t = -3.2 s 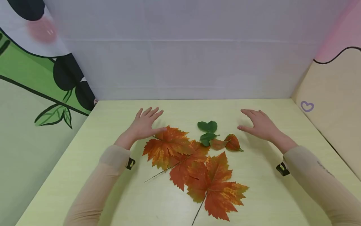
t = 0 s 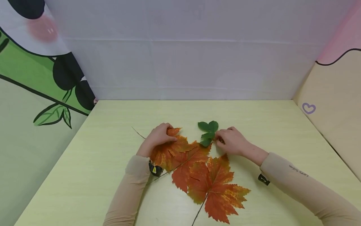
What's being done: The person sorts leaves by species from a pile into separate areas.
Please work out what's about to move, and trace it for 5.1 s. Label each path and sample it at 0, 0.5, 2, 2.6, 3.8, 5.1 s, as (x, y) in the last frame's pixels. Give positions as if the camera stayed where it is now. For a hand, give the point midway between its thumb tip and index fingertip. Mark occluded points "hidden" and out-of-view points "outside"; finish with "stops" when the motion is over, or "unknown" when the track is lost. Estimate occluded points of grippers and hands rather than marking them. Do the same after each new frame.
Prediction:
small orange oval leaf: (220, 141) (227, 127) (261, 112) (274, 114) stops
right hand: (211, 140) (221, 125) (259, 109) (271, 111) (275, 110) (232, 134)

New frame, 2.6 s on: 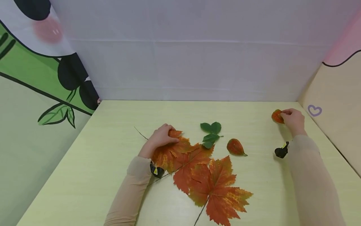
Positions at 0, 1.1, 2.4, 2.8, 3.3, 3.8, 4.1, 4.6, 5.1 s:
small red-orange oval leaf: (236, 148) (236, 148) (236, 148) (234, 146) (236, 145) (237, 145) (239, 142) (245, 133) (252, 126)
right hand: (275, 113) (279, 112) (234, 136) (231, 146) (232, 145) (232, 145) (234, 143) (241, 133) (247, 125)

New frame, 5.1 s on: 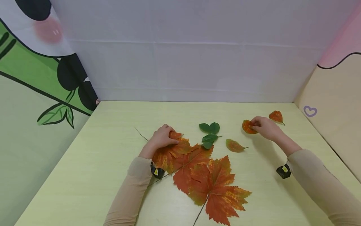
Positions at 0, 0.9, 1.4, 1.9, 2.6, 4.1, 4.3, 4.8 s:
small red-orange oval leaf: (249, 127) (258, 118) (266, 116) (270, 117) stops
right hand: (245, 126) (254, 116) (264, 114) (269, 116) (271, 115) (229, 148) (229, 148) (230, 142)

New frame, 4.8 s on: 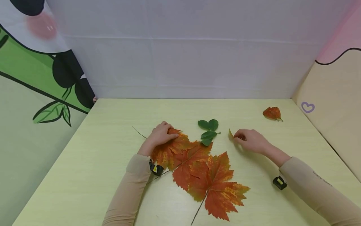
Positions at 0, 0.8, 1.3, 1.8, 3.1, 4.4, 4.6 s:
small yellow-orange oval leaf: (232, 136) (243, 126) (254, 117) (261, 115) (262, 115) (266, 114) (266, 114)
right hand: (229, 139) (240, 125) (252, 115) (258, 113) (258, 111) (208, 122) (208, 122)

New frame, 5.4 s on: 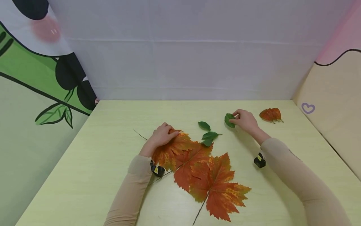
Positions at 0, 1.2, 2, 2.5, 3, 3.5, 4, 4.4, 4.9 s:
small green leaf: (230, 121) (271, 122) (286, 127) stops
right hand: (226, 118) (268, 120) (284, 124) (285, 125) (286, 125) (259, 123) (230, 122) (212, 129) (208, 134)

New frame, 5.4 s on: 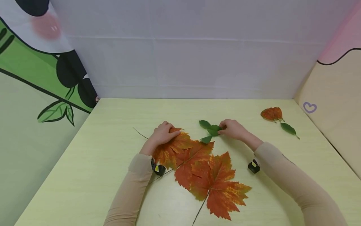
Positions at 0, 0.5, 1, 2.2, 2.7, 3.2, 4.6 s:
small green leaf: (214, 130) (228, 128) (242, 124) (274, 128) (279, 129) stops
right hand: (213, 131) (228, 131) (240, 128) (273, 131) (279, 132) (276, 130) (208, 124)

